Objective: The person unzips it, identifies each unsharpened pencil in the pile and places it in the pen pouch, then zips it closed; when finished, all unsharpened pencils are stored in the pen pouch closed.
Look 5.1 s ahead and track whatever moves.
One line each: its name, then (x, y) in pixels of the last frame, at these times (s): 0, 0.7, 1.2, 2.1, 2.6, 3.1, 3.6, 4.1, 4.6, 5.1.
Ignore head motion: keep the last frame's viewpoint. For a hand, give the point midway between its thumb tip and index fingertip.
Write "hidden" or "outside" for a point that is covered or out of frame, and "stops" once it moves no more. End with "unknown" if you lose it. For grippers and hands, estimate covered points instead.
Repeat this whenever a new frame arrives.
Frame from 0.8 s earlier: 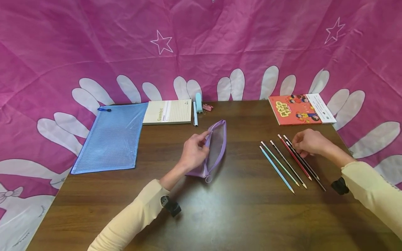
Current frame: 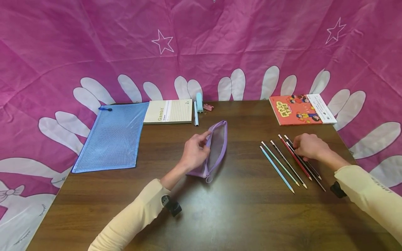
dark striped unsharpened pencil: (306, 166) (306, 166) (280, 157) (231, 140) (220, 145) (217, 146) hidden hidden hidden hidden
left hand: (206, 140) (206, 140) (206, 142) (208, 142) (209, 141) (209, 140) (208, 141) (209, 143) (209, 143) (187, 151)

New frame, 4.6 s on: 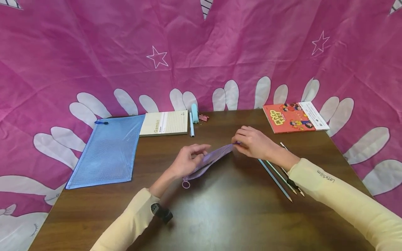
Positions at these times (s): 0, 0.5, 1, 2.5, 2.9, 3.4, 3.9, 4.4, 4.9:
purple mesh pen pouch: (210, 160) (211, 155) (211, 153) (220, 152) (223, 149) (212, 152) (213, 150) (216, 151) (216, 155)
left hand: (204, 152) (183, 160) (187, 163) (189, 159) (188, 156) (189, 155) (185, 152) (184, 153) (186, 159)
right hand: (232, 146) (236, 143) (232, 144) (186, 156) (189, 155) (205, 148) (237, 140) (250, 144) (252, 153)

